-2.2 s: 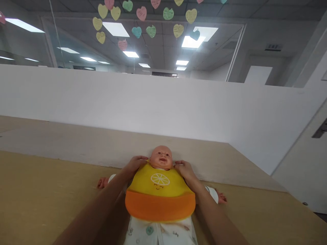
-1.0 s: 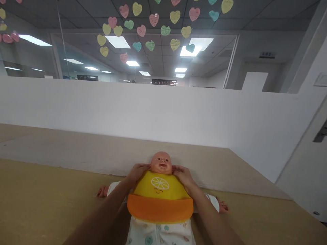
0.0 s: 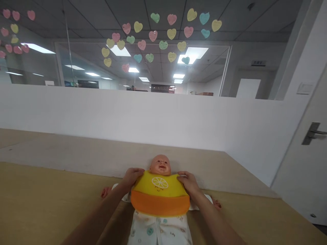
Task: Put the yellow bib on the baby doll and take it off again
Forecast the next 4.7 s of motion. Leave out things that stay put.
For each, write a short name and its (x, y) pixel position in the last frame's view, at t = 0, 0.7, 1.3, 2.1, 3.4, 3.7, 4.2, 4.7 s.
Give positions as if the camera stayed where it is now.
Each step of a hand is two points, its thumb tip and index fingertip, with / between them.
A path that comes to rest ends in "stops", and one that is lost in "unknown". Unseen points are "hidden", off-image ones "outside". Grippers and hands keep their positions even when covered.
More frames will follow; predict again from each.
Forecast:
left hand: (145, 173)/(145, 173) (143, 176)/(143, 174) (142, 175)/(143, 176) (130, 183)/(128, 186) outside outside outside/(126, 242) outside/(124, 240)
right hand: (177, 179)/(177, 174) (180, 185)/(180, 181) (180, 182)/(180, 179) (189, 206)/(188, 191) outside/(188, 240) outside/(184, 240) outside/(182, 231) outside/(187, 239)

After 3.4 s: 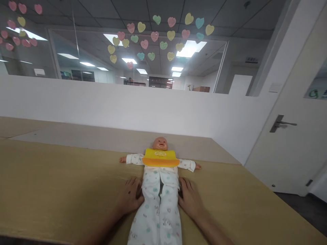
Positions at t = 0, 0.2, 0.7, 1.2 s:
left hand: (140, 194)/(140, 191) (142, 188)/(140, 186) (140, 185)/(141, 183) (138, 184)/(140, 182)
right hand: (179, 193)/(178, 180) (179, 190)/(176, 180) (175, 188)/(175, 177) (178, 189)/(178, 180)

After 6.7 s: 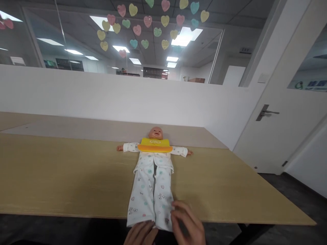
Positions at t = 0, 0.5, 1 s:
right hand: (175, 219)/(171, 218) (174, 145)/(174, 145) unknown

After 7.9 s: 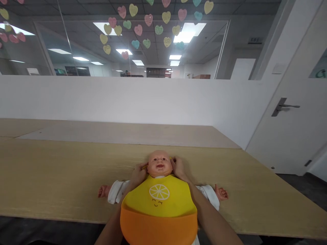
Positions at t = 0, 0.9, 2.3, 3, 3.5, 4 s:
yellow and orange bib: (159, 208) (159, 206) (231, 196) (221, 160) (233, 177) (232, 177)
left hand: (147, 169)/(153, 164) (145, 160)/(143, 153) (129, 199)/(131, 198) (132, 200)/(133, 201) (132, 200)/(133, 199) (132, 200)/(133, 199)
right hand: (169, 160)/(172, 165) (177, 155)/(179, 157) (226, 117)/(230, 117) (240, 135)/(244, 136) (261, 175)/(264, 173) (269, 183)/(268, 181)

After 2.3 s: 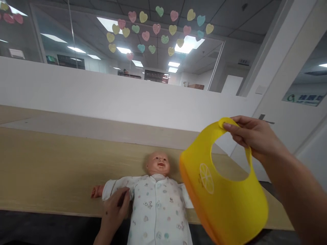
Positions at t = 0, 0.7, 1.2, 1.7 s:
yellow and orange bib: (222, 187) (211, 163) (219, 179) (219, 179)
right hand: (223, 124)/(225, 125) (229, 141)/(232, 143) (242, 178)/(244, 177) (248, 185)/(247, 183)

